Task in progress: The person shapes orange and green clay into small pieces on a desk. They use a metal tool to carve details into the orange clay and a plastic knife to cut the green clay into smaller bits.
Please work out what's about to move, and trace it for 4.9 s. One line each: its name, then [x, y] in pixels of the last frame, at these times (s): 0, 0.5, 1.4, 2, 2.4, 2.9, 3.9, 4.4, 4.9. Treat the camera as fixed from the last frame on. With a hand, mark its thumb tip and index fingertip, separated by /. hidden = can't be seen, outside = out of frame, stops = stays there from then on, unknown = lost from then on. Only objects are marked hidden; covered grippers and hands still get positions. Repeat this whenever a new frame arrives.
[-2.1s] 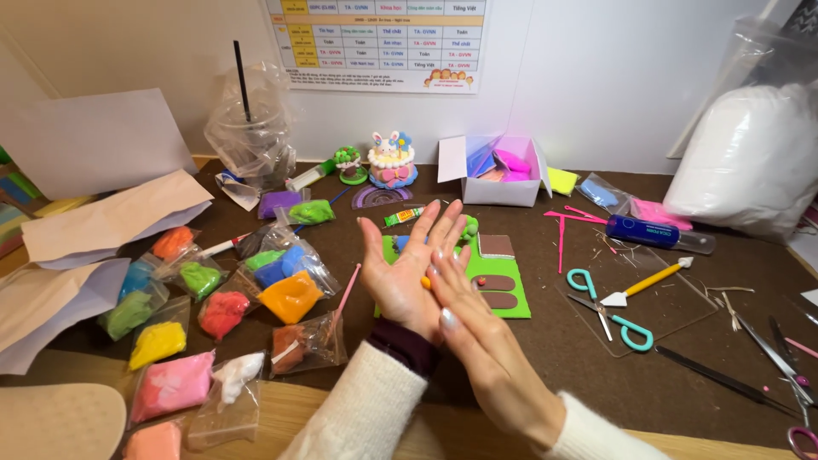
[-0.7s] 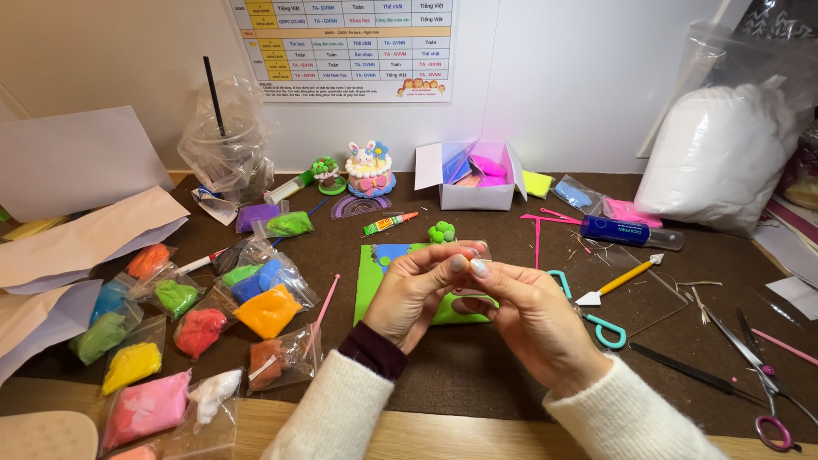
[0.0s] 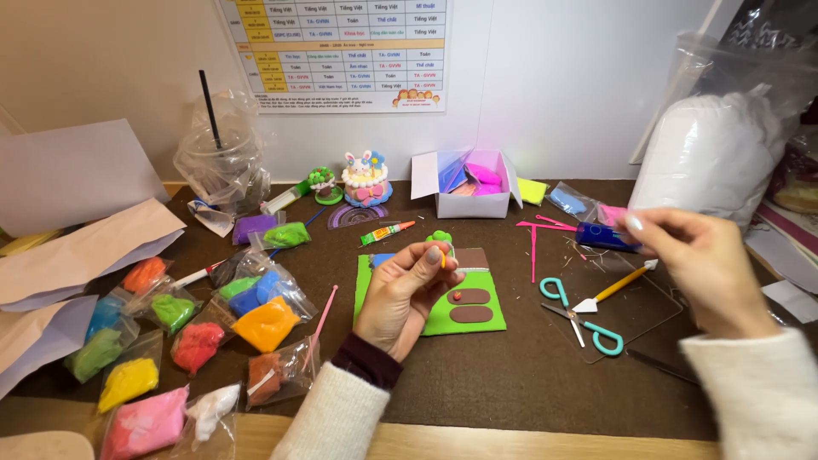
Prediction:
small orange clay piece: [444, 261] [453, 264] [471, 269] [475, 272] [471, 268] [461, 263] [469, 276] stops
metal tweezers: [665, 367] [665, 367] [665, 367] [656, 366] [650, 266] [532, 259] [530, 270] stops
left hand: [434, 256]/[444, 252] [463, 276]/[465, 263] [468, 278]/[474, 263] [468, 282]/[479, 266] [466, 275]/[475, 261] [454, 266]/[463, 252] [460, 273]/[471, 268] stops
right hand: [628, 222]/[619, 217] [643, 280]/[641, 282] [797, 336]/[799, 336] [697, 384]/[702, 383] [679, 287]/[618, 233] [550, 255]/[541, 250] [538, 268]/[535, 269] [534, 269]/[530, 270] [540, 271]/[536, 275]

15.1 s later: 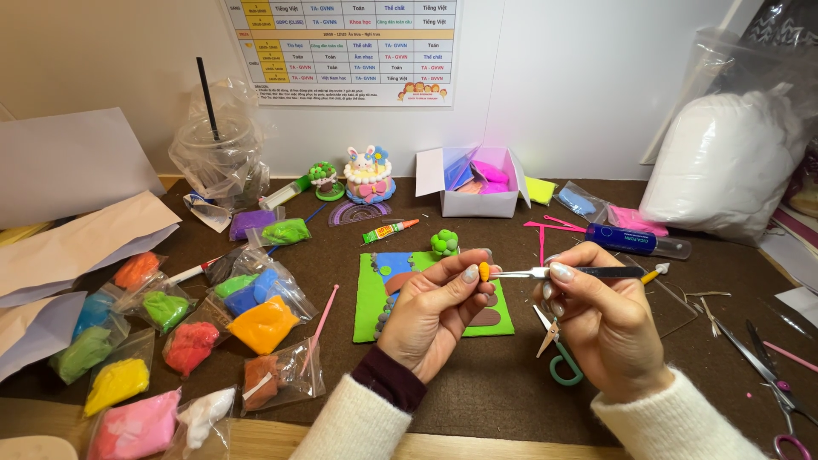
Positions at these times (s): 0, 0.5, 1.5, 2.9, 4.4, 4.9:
metal tweezers: [567, 272] [567, 273] [566, 271] [564, 276] [569, 271] [597, 255]
left hand: [475, 276]/[486, 255] [479, 279]/[489, 262] [485, 286]/[491, 262] [480, 282]/[488, 262] [484, 286]/[492, 266] [488, 290]/[494, 263]
right hand: [560, 272]/[555, 271] [556, 271]/[554, 270] [559, 269]/[555, 270] [555, 274]/[552, 275] [566, 271]/[562, 270] [596, 254]/[595, 251]

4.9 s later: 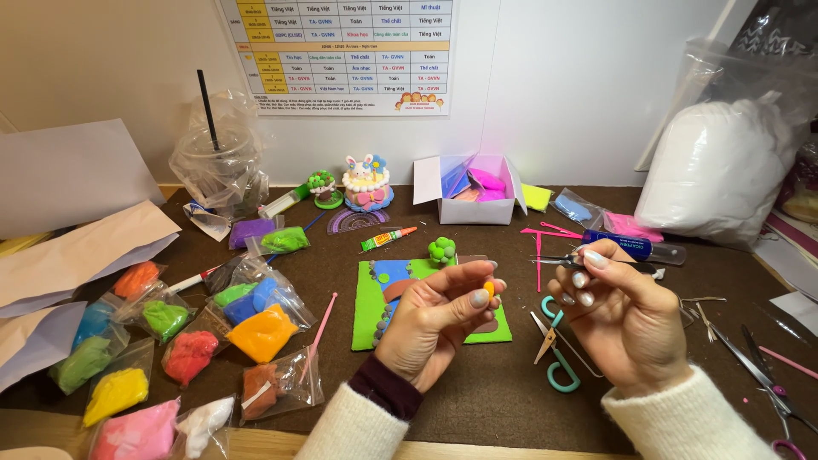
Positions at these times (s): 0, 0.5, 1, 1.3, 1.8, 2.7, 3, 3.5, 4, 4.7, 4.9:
small orange clay piece: [488, 290] [483, 294] [476, 307] [476, 309] [477, 309] [480, 296] [479, 296] [480, 298] [482, 296] [488, 316] [490, 345]
metal tweezers: [591, 262] [598, 260] [603, 260] [564, 292] [558, 293] [564, 287] [565, 284] [563, 285] [566, 281] [619, 253] [622, 252]
left hand: [484, 297]/[490, 271] [473, 290]/[485, 283] [471, 295]/[475, 301] [470, 298]/[472, 304] [472, 297]/[472, 303] [472, 295]/[483, 290] [474, 297]/[480, 284] [475, 297]/[480, 290] [474, 297]/[487, 280] [487, 322]/[497, 308] [495, 364]/[500, 340]
right hand: [590, 262]/[589, 259] [594, 257]/[592, 258] [598, 256]/[596, 256] [557, 296]/[552, 291] [547, 295]/[547, 294] [551, 287]/[553, 287] [554, 286]/[554, 286] [549, 284]/[549, 285] [559, 280]/[556, 284] [614, 251]/[611, 249] [608, 248]/[609, 247]

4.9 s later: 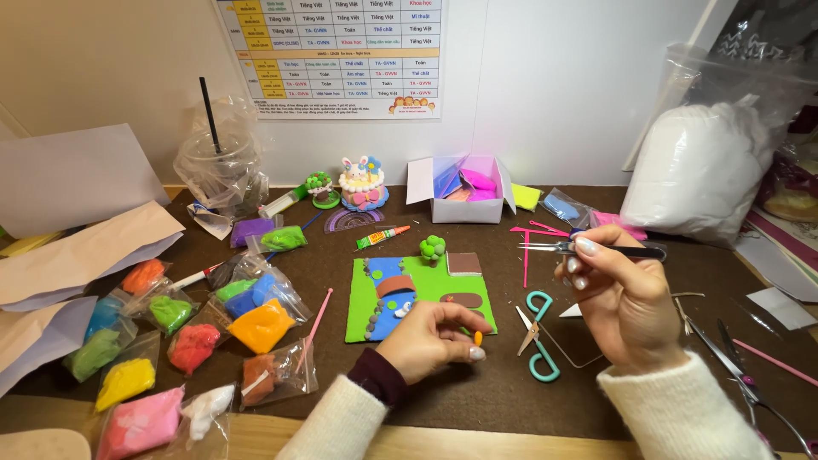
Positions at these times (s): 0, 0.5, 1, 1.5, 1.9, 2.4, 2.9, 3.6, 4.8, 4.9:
small orange clay piece: [478, 339] [459, 356] [457, 355] [457, 355] [457, 355] [457, 355] [457, 355] hidden hidden hidden
metal tweezers: [593, 250] [632, 259] hidden hidden hidden hidden [596, 294] stops
small bag of bright green clay: [170, 312] [170, 312] [170, 312] [170, 312] [230, 300] [333, 280] [416, 325] [441, 373] [437, 382] [433, 381]
left hand: [482, 356]/[487, 334] [454, 353]/[464, 348] [257, 287]/[272, 275] [119, 302]/[131, 305] [179, 301]/[122, 290] [331, 293]/[344, 254] [402, 336]/[424, 306] [422, 346]/[401, 375] [427, 353]/[421, 373] [427, 348]/[417, 373]
right hand: [584, 246]/[584, 245] [602, 255]/[596, 249] [591, 290]/[578, 267] [583, 287]/[574, 264] [600, 302]/[601, 269] [566, 275]/[561, 262] [453, 331]/[445, 334] [445, 346]/[464, 361] [440, 345]/[456, 360] [438, 344]/[448, 361]

